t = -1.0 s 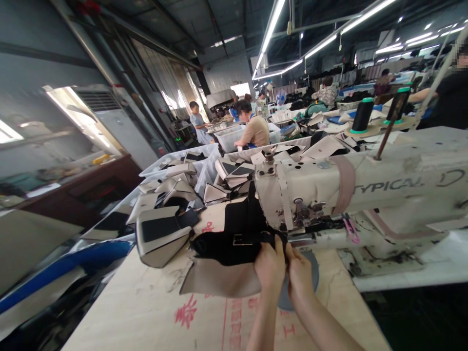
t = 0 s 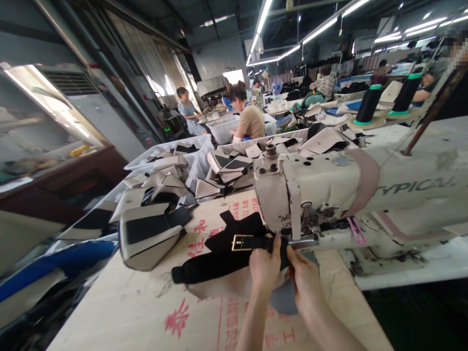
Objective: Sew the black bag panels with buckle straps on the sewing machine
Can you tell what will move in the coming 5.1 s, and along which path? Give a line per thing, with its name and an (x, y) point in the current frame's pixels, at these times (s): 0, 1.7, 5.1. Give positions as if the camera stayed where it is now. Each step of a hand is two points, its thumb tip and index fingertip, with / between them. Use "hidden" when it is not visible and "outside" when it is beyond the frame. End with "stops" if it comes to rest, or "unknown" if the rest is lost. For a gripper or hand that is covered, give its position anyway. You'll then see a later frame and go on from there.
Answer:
right hand: (287, 249)/(282, 253) (449, 256)/(444, 236) (274, 276)/(285, 252)

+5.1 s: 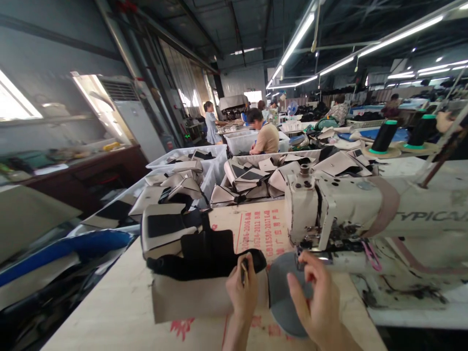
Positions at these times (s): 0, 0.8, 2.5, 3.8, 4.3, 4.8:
black and beige bag panel with buckle strap: hidden (246, 320) outside hidden outside outside
small thread snips: (300, 260) (303, 271) hidden hidden hidden hidden
right hand: (297, 280)/(309, 257) (288, 266)/(284, 264) outside unknown

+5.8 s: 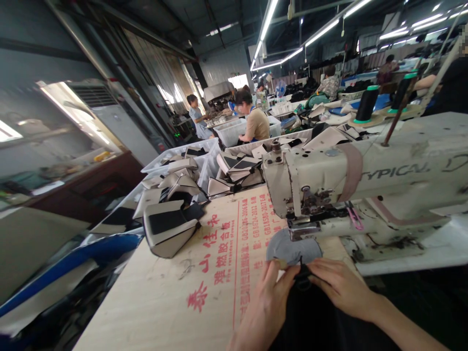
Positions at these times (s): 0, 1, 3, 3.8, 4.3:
black and beige bag panel with buckle strap: (311, 314) (307, 316) (249, 283) (247, 274) (245, 276)
left hand: (288, 286)/(302, 268) (276, 275)/(284, 267) (295, 229)/(278, 235) (284, 223)/(282, 232) (285, 223)/(281, 231)
right hand: (311, 281)/(305, 280) (303, 268)/(293, 269) (289, 241)/(285, 237) (290, 229)/(285, 229) (289, 231)/(286, 229)

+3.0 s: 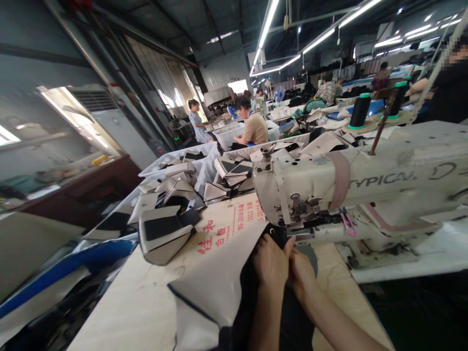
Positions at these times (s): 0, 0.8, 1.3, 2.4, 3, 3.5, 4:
black and beige bag panel with buckle strap: (241, 292) (240, 283) (238, 285) (240, 290) (239, 290) (240, 288) (241, 282)
left hand: (289, 236)/(272, 242) (279, 229)/(277, 239) (279, 230)/(276, 238) (279, 228)/(273, 242) (279, 232)/(270, 246) (279, 231)/(271, 246) (277, 225)/(275, 233)
right hand: (283, 248)/(279, 244) (284, 237)/(280, 236) (283, 238)/(281, 236) unknown

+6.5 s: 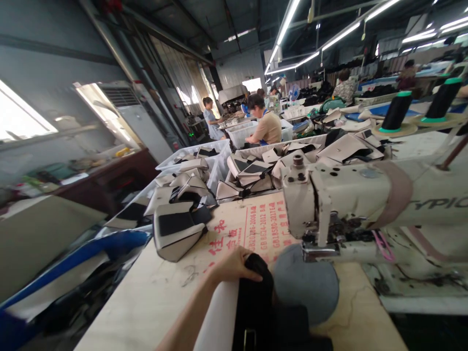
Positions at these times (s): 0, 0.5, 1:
black and beige bag panel with buckle strap: (252, 312) (275, 342) (280, 318)
small thread snips: hidden (395, 320) (304, 264)
left hand: (267, 275)/(266, 263) (264, 290)/(268, 280) (277, 286)/(276, 269)

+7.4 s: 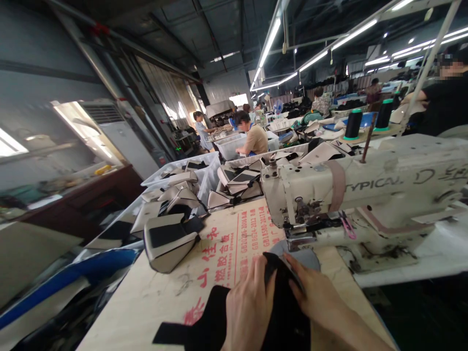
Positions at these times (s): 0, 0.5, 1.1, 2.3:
black and beige bag panel with buckle strap: (267, 312) (282, 310) (292, 302) (289, 309)
left hand: (268, 272)/(266, 259) (275, 301)/(276, 284) (282, 267)/(287, 266) (271, 280)/(285, 260)
right hand: (298, 283)/(285, 254) (297, 263)/(288, 253) (308, 275)/(293, 262) (307, 267)/(294, 257)

